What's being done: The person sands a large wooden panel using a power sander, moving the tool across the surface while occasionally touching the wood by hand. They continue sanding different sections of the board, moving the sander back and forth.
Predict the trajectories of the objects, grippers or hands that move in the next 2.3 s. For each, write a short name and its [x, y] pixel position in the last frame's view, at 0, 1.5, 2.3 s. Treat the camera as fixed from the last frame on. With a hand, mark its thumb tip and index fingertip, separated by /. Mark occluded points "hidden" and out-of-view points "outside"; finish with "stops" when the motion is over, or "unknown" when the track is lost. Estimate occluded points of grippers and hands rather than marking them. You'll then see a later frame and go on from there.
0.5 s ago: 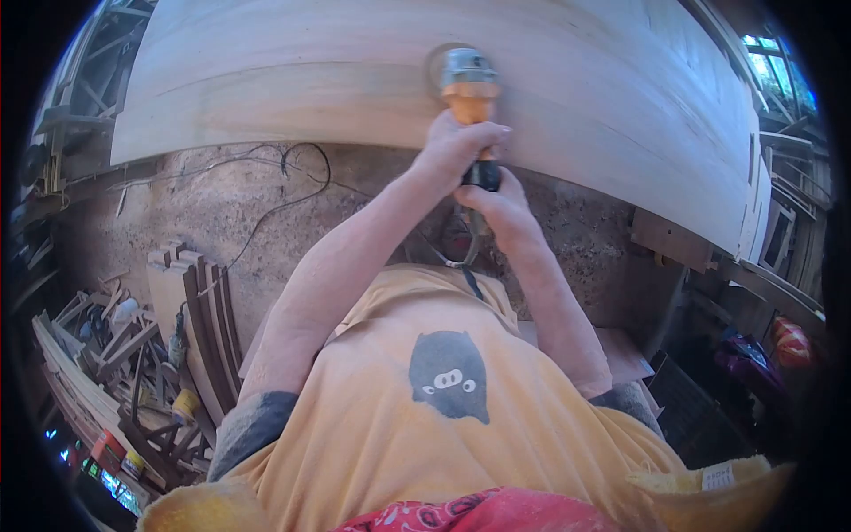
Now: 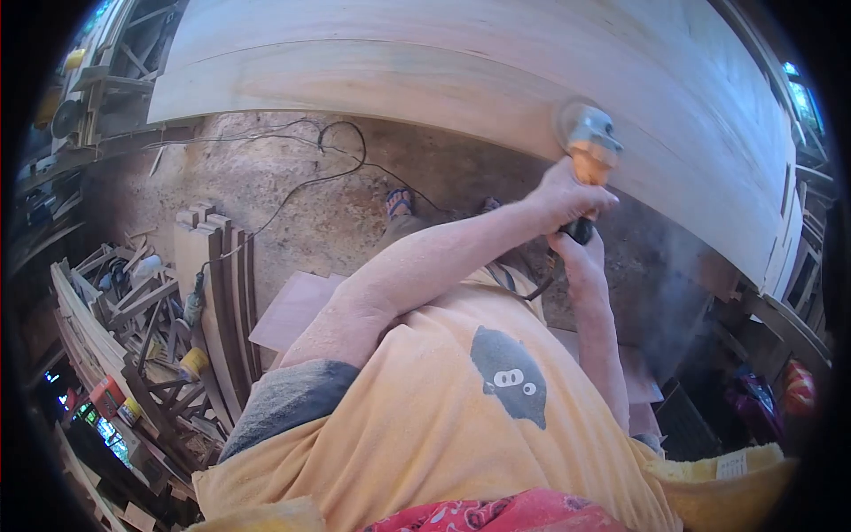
orange and grey power sander: [590, 160] [208, 114] [170, 94]
left hand: [613, 199]/[599, 180] [220, 117]/[229, 112] [176, 94]/[186, 94]
right hand: [553, 231]/[558, 213] [217, 178]/[229, 164] [173, 145]/[187, 136]

